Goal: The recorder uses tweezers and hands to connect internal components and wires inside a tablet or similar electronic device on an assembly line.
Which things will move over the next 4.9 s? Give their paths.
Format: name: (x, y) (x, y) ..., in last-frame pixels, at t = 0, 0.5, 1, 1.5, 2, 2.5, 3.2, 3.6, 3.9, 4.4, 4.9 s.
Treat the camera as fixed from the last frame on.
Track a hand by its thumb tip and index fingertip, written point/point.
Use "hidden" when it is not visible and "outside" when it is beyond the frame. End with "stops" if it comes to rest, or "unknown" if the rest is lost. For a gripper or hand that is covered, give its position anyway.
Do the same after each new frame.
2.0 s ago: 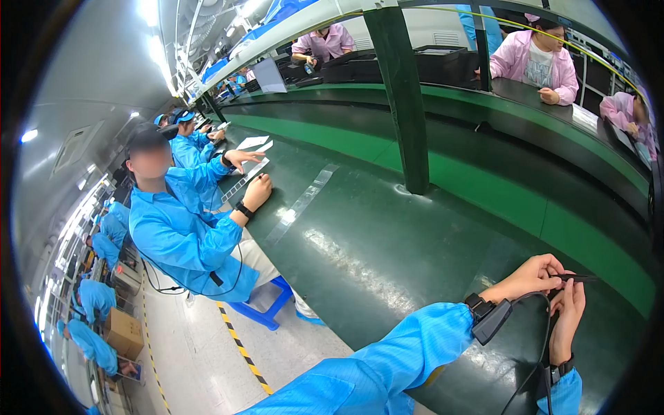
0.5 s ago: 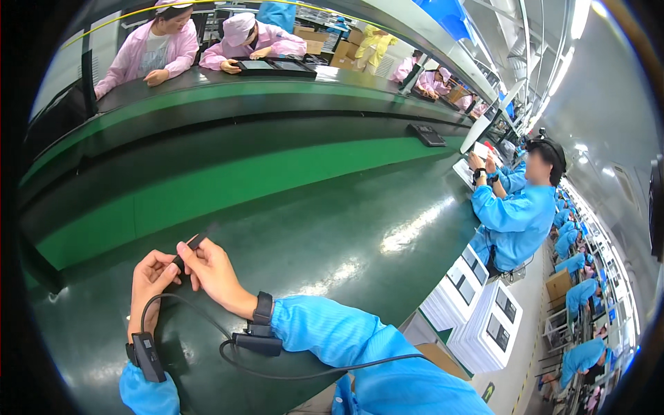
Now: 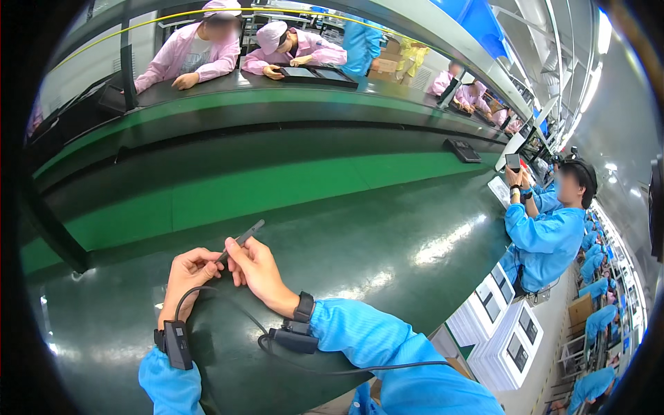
black tweezers: (241, 240) (242, 239) (244, 236) (243, 237) (246, 235) (245, 238) (252, 234) stops
left hand: (217, 264)/(220, 257) (216, 261)/(219, 257) (215, 260)/(219, 258) (213, 257)/(215, 253) (215, 256)/(216, 251) (195, 242)/(209, 244) (193, 239)/(211, 236) (205, 247)/(219, 237) (198, 241)/(217, 236) stops
right hand: (230, 240)/(227, 251) (232, 237)/(230, 252) (234, 234)/(232, 251) (232, 234)/(229, 250) (236, 232)/(233, 248) (232, 238)/(228, 246) (240, 234)/(238, 234) stops

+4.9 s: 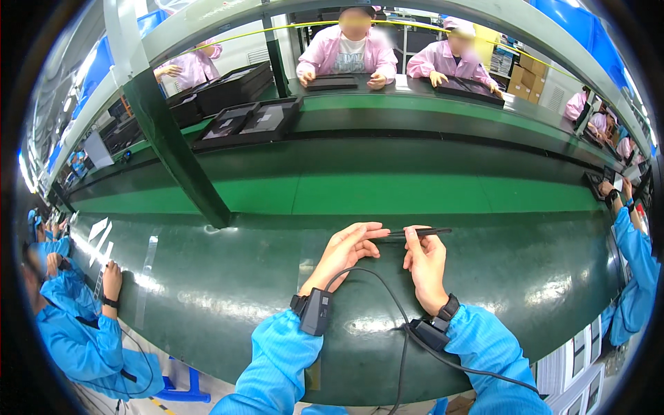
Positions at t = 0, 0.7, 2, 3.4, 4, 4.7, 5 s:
black tweezers: (419, 232) (419, 234) (411, 231) (418, 232) (426, 225) (407, 236) (403, 237)
left hand: (364, 225)/(380, 225) (366, 228)/(380, 227) (358, 224)/(372, 224) (385, 248)/(387, 230) (399, 234)/(401, 230) (367, 237)/(375, 240) (373, 233)/(375, 233)
right hand: (410, 229)/(406, 231) (409, 232)/(405, 231) (401, 229)/(399, 226) (405, 231)/(404, 231) (429, 221)/(422, 221) (401, 230)/(398, 242) (398, 229)/(397, 240)

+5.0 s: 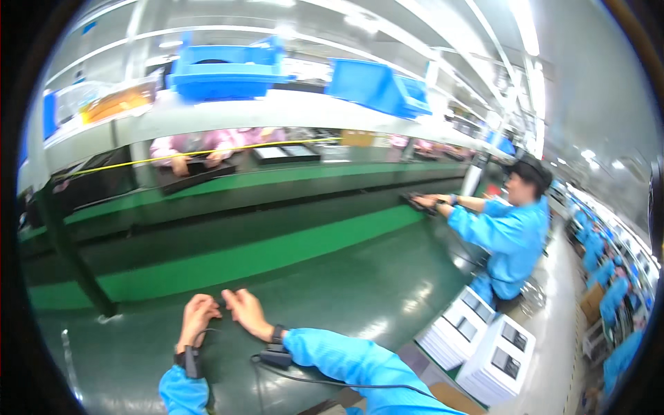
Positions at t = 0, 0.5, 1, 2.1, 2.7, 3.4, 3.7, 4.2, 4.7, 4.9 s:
black tweezers: (232, 298) (240, 296) (242, 298) (246, 304) (243, 305) (258, 293) (251, 299) (211, 324) (199, 327) (204, 325)
left hand: (209, 300)/(211, 299) (212, 304)/(213, 306) (221, 315)/(222, 314) (226, 320)/(227, 318) (225, 317)/(228, 317) (186, 287)/(196, 287) (184, 359)/(174, 334) (202, 339)/(202, 333) (194, 347)/(188, 333) (200, 362)/(183, 321)
right hand: (226, 292)/(230, 301) (231, 299)/(229, 298) (239, 296)/(242, 305) (245, 298)/(240, 300) (246, 295)/(244, 297) (258, 286)/(253, 292) (250, 295)/(247, 301) (207, 323)/(206, 320) (197, 330)/(196, 325) (201, 328)/(200, 322)

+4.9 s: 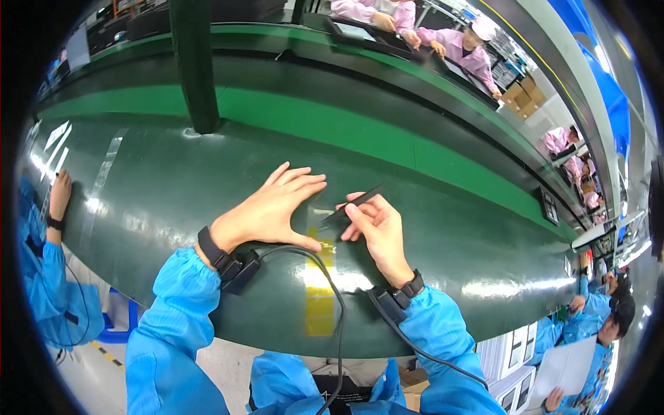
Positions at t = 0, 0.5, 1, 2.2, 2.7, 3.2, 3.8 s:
black tweezers: (355, 204) (348, 208) (348, 209) (347, 210) (355, 209) (370, 195) (514, 222)
small yellow tape piece: (323, 233) (323, 233) (323, 233) (323, 233) (314, 227) (335, 208) hidden
right hand: (350, 207)/(348, 198) (342, 213)/(346, 206) (340, 215)/(344, 206) (341, 213)/(344, 206) (349, 210)/(352, 201) (369, 194)/(366, 190) (517, 221)/(512, 217)

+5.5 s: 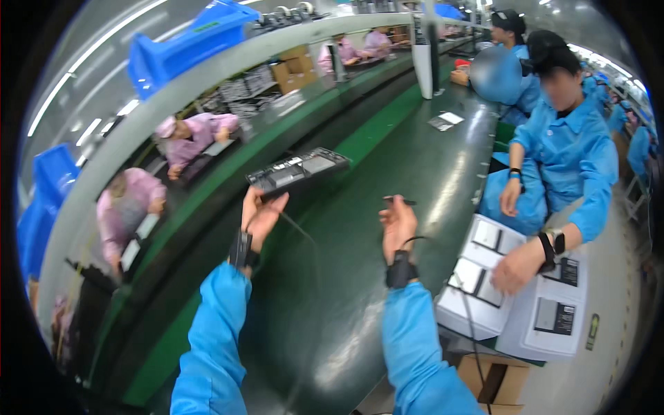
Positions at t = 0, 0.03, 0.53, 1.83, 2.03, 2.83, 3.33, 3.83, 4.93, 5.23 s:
black tweezers: (399, 200) (401, 199) (264, 278) (223, 359) (225, 363) (227, 372) (229, 373) (230, 373) (224, 379) (226, 378)
open-backed tablet: (298, 171) (291, 180) (225, 403) outside stops
small yellow tape piece: hidden hidden hidden (226, 385) (229, 391) (230, 398) (232, 399) (233, 398) (224, 400) (226, 400)
left hand: (261, 187)/(268, 183) (248, 202)/(258, 195) outside outside/(219, 397) outside/(228, 402) outside/(237, 407) stops
right hand: (397, 197)/(393, 195) (402, 198)/(397, 195) (273, 271)/(270, 272) (221, 362)/(221, 357) (224, 368)/(223, 362) (225, 377)/(226, 369) (227, 379)/(229, 371) (228, 379)/(229, 371) (222, 386)/(225, 375) (227, 384)/(226, 377)

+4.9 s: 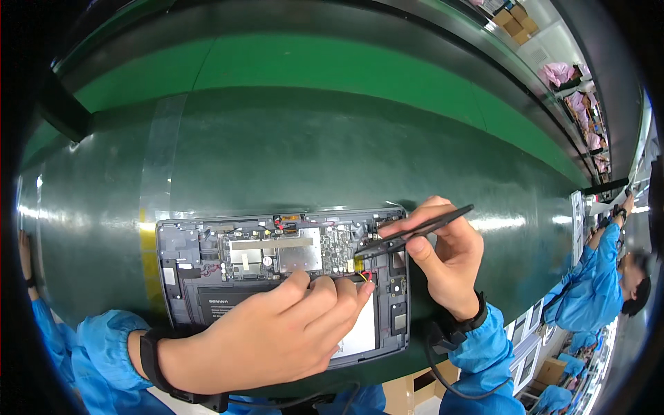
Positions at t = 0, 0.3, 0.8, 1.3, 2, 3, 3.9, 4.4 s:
black tweezers: (415, 231) (418, 233) (421, 230) (418, 228) (419, 236) (430, 243) (410, 208) (402, 199)
right hand: (405, 243)/(406, 221) (405, 242)/(403, 223) (413, 240)/(412, 221) (411, 237)/(410, 220) (406, 250)/(413, 228) (405, 254)/(408, 243) (404, 211)/(397, 198) (396, 206)/(385, 178)

